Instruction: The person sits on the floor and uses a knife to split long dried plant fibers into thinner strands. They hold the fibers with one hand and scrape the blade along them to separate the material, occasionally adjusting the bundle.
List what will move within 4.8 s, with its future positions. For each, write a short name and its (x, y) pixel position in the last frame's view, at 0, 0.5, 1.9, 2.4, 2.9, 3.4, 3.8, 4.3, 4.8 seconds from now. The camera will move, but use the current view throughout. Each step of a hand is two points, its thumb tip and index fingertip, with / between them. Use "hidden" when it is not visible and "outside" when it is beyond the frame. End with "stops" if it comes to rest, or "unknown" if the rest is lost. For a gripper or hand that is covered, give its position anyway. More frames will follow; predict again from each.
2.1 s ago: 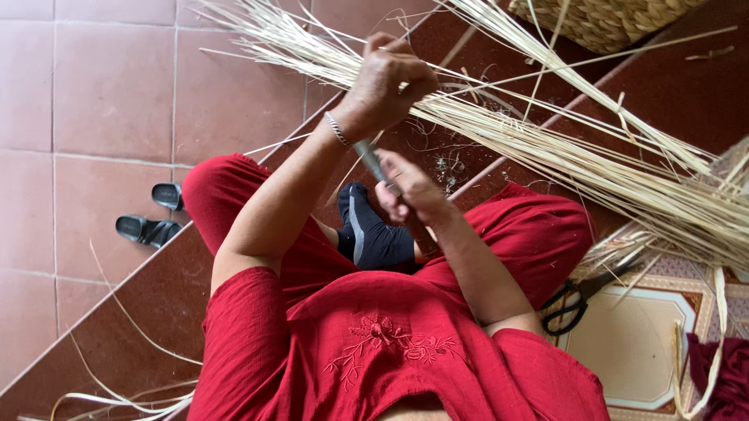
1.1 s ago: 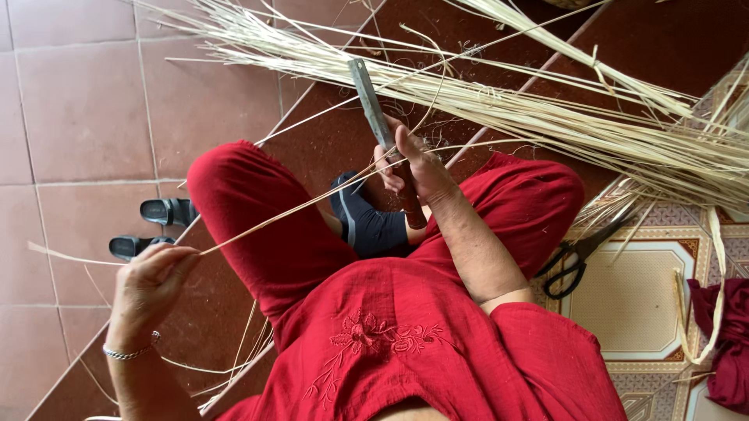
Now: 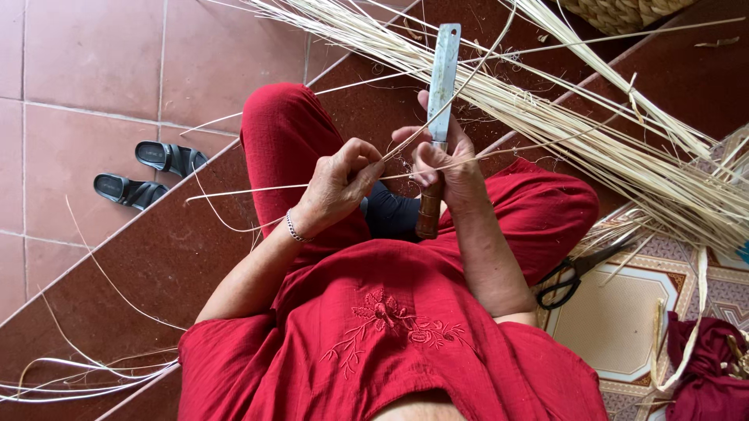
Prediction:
knife with wooden handle: (438, 131) (447, 130) (445, 122) (469, 119) (421, 142) (420, 145) (431, 137) (439, 137) (504, 121)
long split fiber strand: (392, 154) (385, 151) (383, 135) (355, 139) (365, 155) (397, 135) (410, 136) (405, 150) (400, 151)
left hand: (381, 168)/(374, 159) (375, 164)/(372, 158) (298, 178)/(302, 169) (246, 182)/(245, 175) (354, 171)/(346, 120) (386, 131)/(390, 122) (385, 140)/(385, 137) (384, 152)/(389, 153) (378, 153)/(383, 156)
right hand: (422, 143)/(426, 98) (411, 152)/(437, 94) (452, 118)/(425, 87) (474, 123)/(461, 84) (423, 148)/(418, 107) (419, 153)/(418, 105) (427, 151)/(465, 95) (428, 153)/(469, 103) (495, 131)/(517, 97)

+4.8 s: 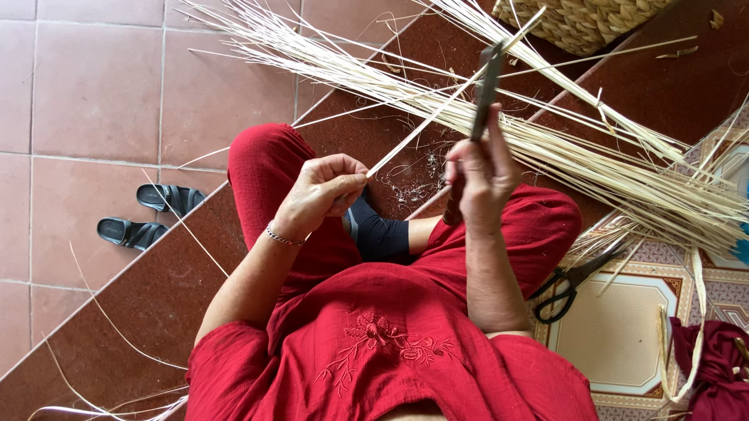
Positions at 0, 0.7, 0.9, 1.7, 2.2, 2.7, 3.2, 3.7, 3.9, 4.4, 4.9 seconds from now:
knife with wooden handle: (474, 138) (426, 160) (431, 159) (488, 149) (499, 146) (474, 148) (506, 146) (554, 125) (559, 124) (560, 114) (557, 118)
long split fiber strand: (372, 173) (376, 178) (376, 177) (119, 327) (31, 379) (181, 368) (194, 363) hidden hidden hidden hidden
long pale fiber strip: (439, 91) (439, 91) (439, 91) (439, 91) (439, 91) (439, 91) (439, 91) (439, 91) (439, 91) (422, 91) (423, 70)
left hand: (361, 176)/(366, 178) (366, 180)/(372, 185) (364, 180)/(370, 185) (202, 172)/(202, 169) (124, 277)/(131, 272) (270, 257)/(266, 251) (260, 206)/(259, 205) (415, 78)/(416, 80) (437, 82)/(441, 75) (440, 75)/(440, 77) (445, 61)/(444, 63)
right hand: (466, 148)/(483, 115) (414, 179)/(433, 141) (426, 176)/(439, 141) (497, 116)/(494, 113) (508, 119)/(498, 121) (478, 106)/(468, 114) (520, 123)/(514, 110) (572, 114)/(568, 94) (579, 112)/(570, 88) (581, 101)/(576, 77) (581, 110)/(570, 81)

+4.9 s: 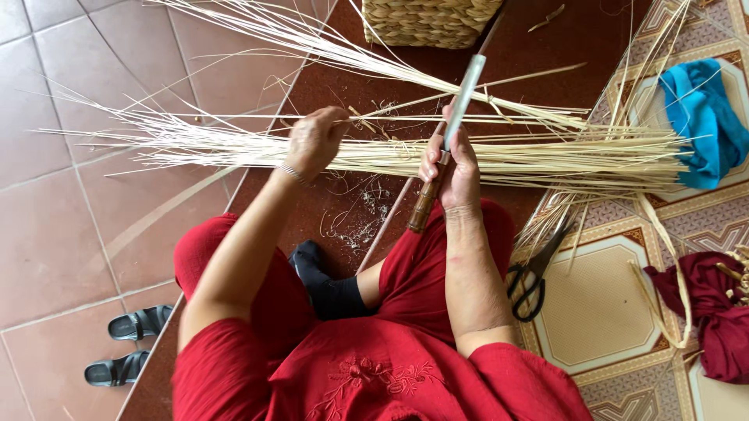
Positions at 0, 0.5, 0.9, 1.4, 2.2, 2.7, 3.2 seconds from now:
knife with wooden handle: (446, 144) (427, 159) (366, 187) (398, 187) (386, 218) (390, 221) (390, 223)
long pale fiber strip: (339, 122) (267, 155) (309, 161) (257, 188) (179, 200) (192, 213) (194, 213)
left hand: (345, 118)/(345, 119) (264, 159)/(266, 156) (324, 163)/(322, 160) (335, 167)/(341, 160) (356, 192)/(358, 192) (357, 197)/(356, 199) (356, 201)/(357, 203)
right hand: (461, 134)/(446, 110) (440, 155)/(414, 125) (369, 178)/(345, 155) (408, 188)/(382, 147) (402, 215)/(365, 183) (411, 224)/(369, 189) (408, 228)/(367, 194)

